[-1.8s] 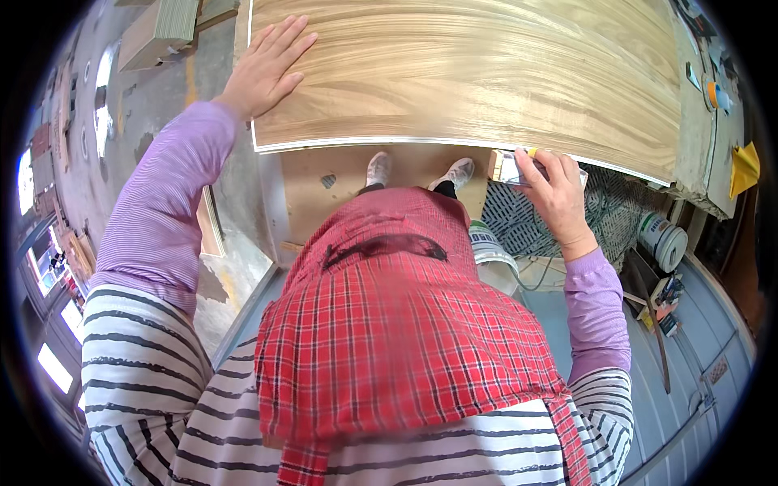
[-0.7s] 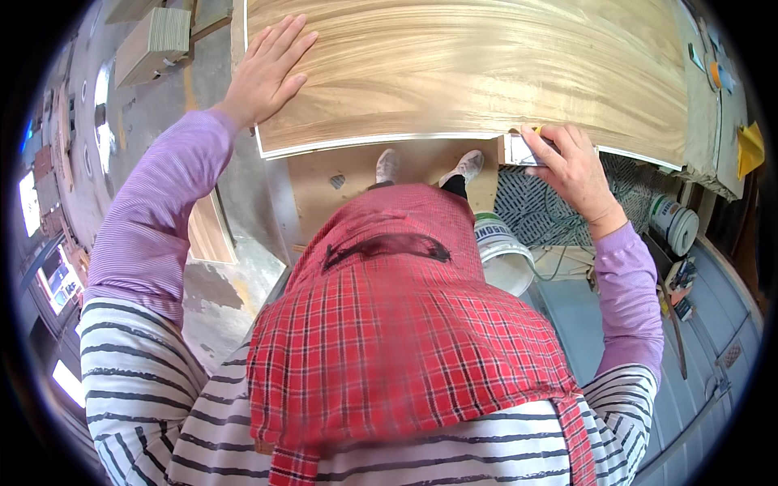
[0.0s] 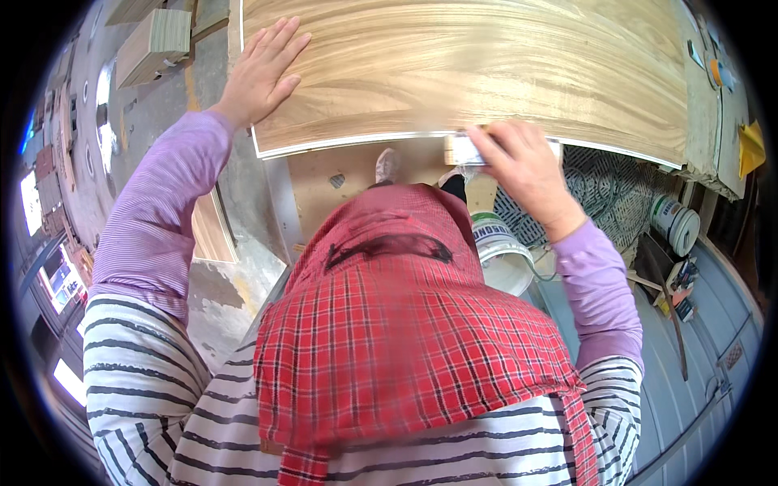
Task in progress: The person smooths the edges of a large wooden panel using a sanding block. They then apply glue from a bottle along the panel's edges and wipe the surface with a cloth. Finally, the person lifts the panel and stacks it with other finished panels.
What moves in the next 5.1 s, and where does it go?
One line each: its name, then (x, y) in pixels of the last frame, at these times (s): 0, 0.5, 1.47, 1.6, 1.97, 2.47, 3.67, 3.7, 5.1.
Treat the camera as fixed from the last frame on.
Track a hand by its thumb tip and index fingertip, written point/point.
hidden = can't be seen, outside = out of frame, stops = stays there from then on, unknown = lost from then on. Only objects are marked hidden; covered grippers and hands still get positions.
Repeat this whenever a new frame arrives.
sandpaper-wrapped sanding block: (498, 151) (410, 155) (285, 167) (311, 163) (601, 164) (629, 188) (593, 159) (584, 156) (555, 152)
right hand: (493, 169)/(479, 130) (397, 165)/(377, 135) (280, 176)/(260, 150) (300, 172)/(280, 144) (594, 177)/(598, 145) (653, 185)/(640, 183) (618, 150)/(620, 172) (610, 149)/(614, 172) (572, 137)/(587, 169)

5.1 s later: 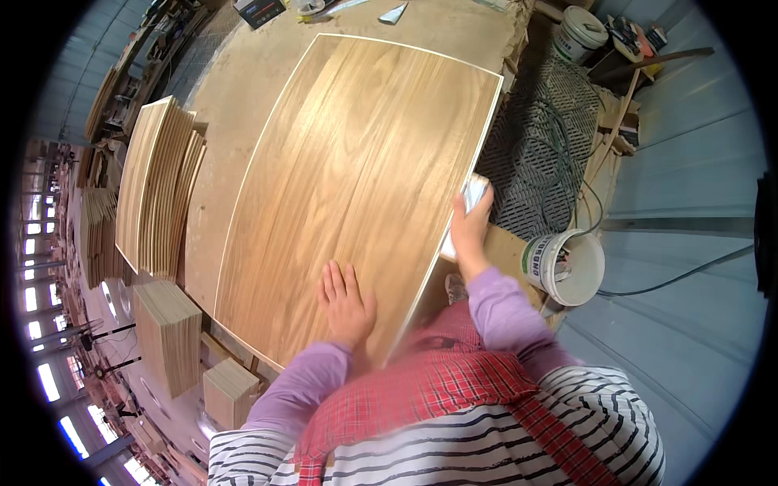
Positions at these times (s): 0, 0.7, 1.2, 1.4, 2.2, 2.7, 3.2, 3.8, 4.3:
sandpaper-wrapped sanding block: (466, 214) (513, 93) (432, 267) (440, 326) (520, 156) (493, 110) (485, 98) (479, 88) (474, 79)
left hand: (370, 293)/(346, 266) (371, 300)/(345, 271) (370, 278)/(346, 254) (377, 266)/(354, 242) (417, 282)/(388, 260) (422, 279)/(396, 261) (417, 274)/(402, 258) (371, 307)/(349, 302) (355, 380)/(357, 382)
right hand: (456, 196)/(490, 184) (505, 73)/(525, 76) (424, 255)/(457, 239) (431, 311)/(449, 287) (511, 154)/(513, 145) (482, 113)/(484, 86) (475, 101)/(474, 79) (467, 91)/(468, 73) (466, 79)/(468, 72)

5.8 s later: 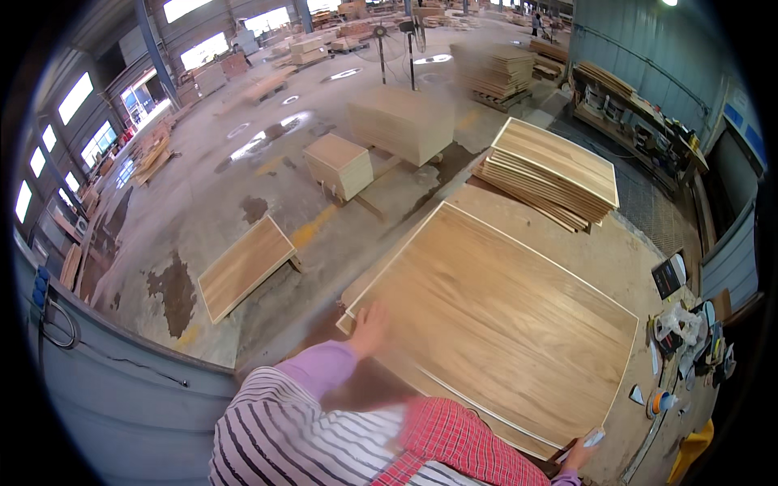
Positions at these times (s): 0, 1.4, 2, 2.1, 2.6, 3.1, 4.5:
sandpaper-wrapped sanding block: (585, 443) (567, 472) (495, 438) (514, 449) (486, 434) (524, 453) (457, 419)
large white-edged wooden panel: (504, 322) (510, 338) stops
left hand: (396, 344)/(386, 309) (479, 394)/(501, 345) (478, 394)/(502, 347) (476, 394)/(501, 347) (482, 397)/(504, 350) (394, 331)/(418, 301) (374, 311)/(401, 290)
right hand: (584, 441)/(597, 442) (563, 482)/(571, 467) (488, 441)/(492, 427) (507, 455)/(515, 440) (479, 437)/(484, 423) (519, 463)/(523, 447) (456, 430)/(456, 409)

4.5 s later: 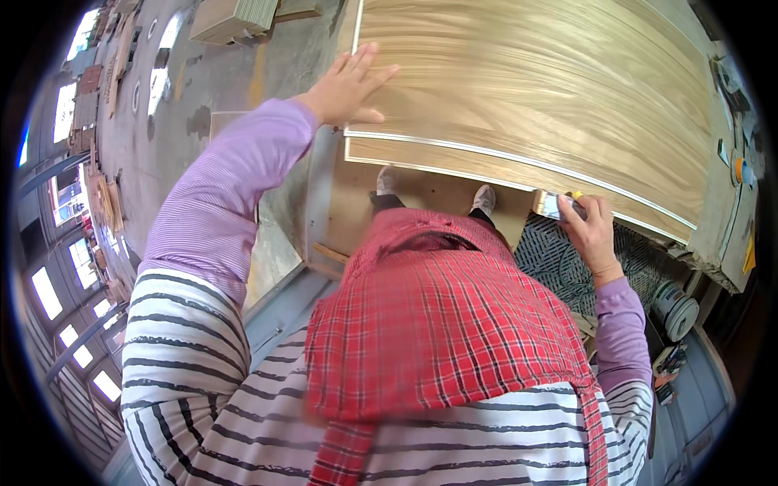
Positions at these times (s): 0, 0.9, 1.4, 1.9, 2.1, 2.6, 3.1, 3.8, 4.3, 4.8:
sandpaper-wrapped sanding block: (564, 208) (608, 277) (633, 249) (655, 242) (650, 251) (571, 229) (529, 218) (660, 248) (645, 241) (448, 194)
left hand: (377, 115)/(393, 68) (398, 113)/(415, 65) (465, 106)/(486, 76) (450, 107)/(468, 80) (470, 126)/(487, 96) (511, 143)/(533, 114) (501, 140)/(524, 112) (439, 127)/(466, 97) (453, 125)/(483, 93) (502, 134)/(528, 104)
right hand: (566, 221)/(560, 198) (601, 267)/(621, 268) (653, 258)/(644, 251) (672, 233)/(660, 238) (664, 248)/(658, 257) (591, 225)/(591, 233) (548, 214)/(552, 226) (677, 243)/(671, 258) (664, 235)/(655, 251) (463, 184)/(481, 211)

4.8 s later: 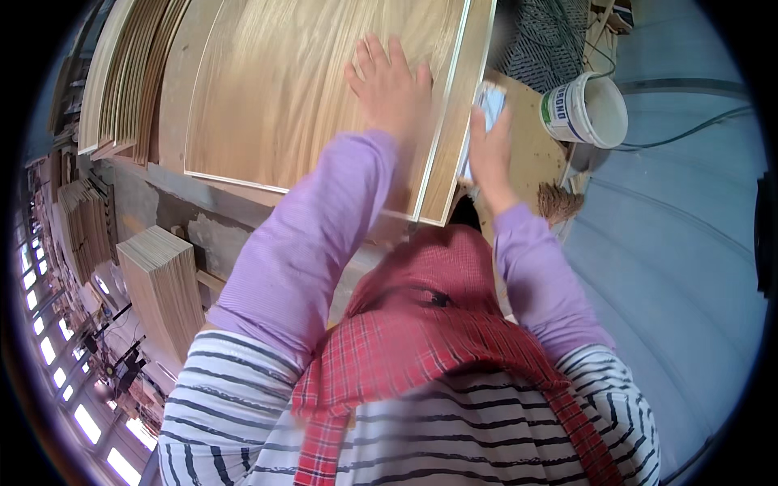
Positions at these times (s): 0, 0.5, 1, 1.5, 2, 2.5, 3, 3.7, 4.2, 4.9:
sandpaper-wrapped sanding block: (483, 131) (470, 261) (452, 228) (480, 123) (478, 240) (432, 208) (492, 199) (575, 135) (587, 22) outside
large white-edged wooden panel: (340, 36) (340, 36) (340, 36) (340, 36) (340, 36) (342, 9) (369, 11) (398, 30) (370, 24) (351, 32)
large white-edged wooden panel: (367, 43) (367, 43) (367, 43) (367, 43) (367, 43) (367, 43) (380, 14) (407, 27) (366, 17) (344, 28)
left hand: (423, 65)/(390, 37) (376, 122)/(359, 87) (348, 149)/(328, 114) (346, 154)/(327, 118) (269, 131)/(250, 115) (214, 122)/(205, 125) (262, 152)/(251, 150) (528, 191)/(517, 184) (306, 156)/(283, 171) (332, 238)/(335, 245)
right hand: (474, 113)/(501, 101) (469, 248)/(481, 226) (446, 214)/(476, 195) (469, 107)/(498, 100) (465, 232)/(475, 220) (420, 198)/(435, 177) (500, 184)/(494, 181) (583, 121)/(560, 116) (577, 13)/(577, 9) outside

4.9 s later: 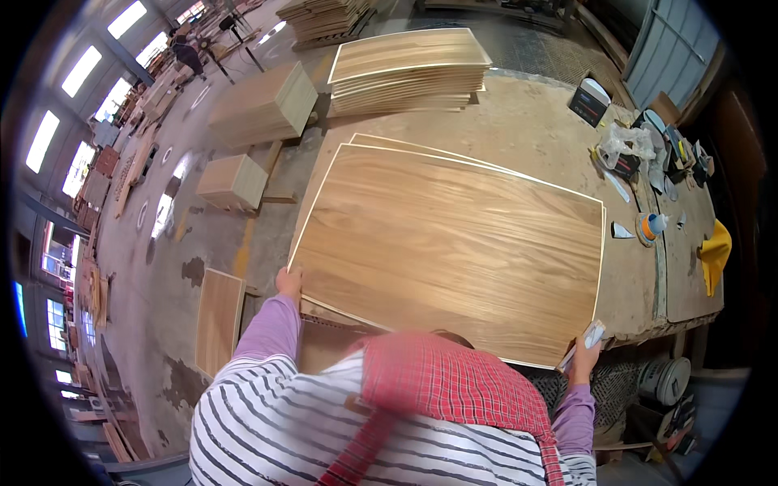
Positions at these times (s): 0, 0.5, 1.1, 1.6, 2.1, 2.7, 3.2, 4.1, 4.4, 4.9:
sandpaper-wrapped sanding block: (582, 345) (580, 351) (590, 339) (602, 337) (581, 324) (576, 323) (577, 323) (583, 314) (586, 330) (593, 343)
large white-edged wooden panel: (459, 249) (468, 236) (471, 245) (474, 263) (446, 244) (437, 239) (439, 240) (452, 236) stops
left hand: (299, 266)/(296, 268) (315, 250)/(309, 253) (313, 270)/(304, 273) (314, 327)/(315, 330) (293, 295)/(294, 304) (291, 292)/(289, 297) (292, 295)/(289, 298) (325, 298)/(307, 284) (443, 311)/(431, 271) (475, 323)/(467, 264)
right hand: (581, 338)/(593, 334) (577, 343)/(590, 343) (587, 330)/(596, 333) (598, 330)/(607, 329) (578, 315)/(587, 317) (570, 316)/(579, 318) (574, 315)/(581, 317) (577, 309)/(591, 308) (580, 327)/(590, 314) (593, 357)/(594, 337)

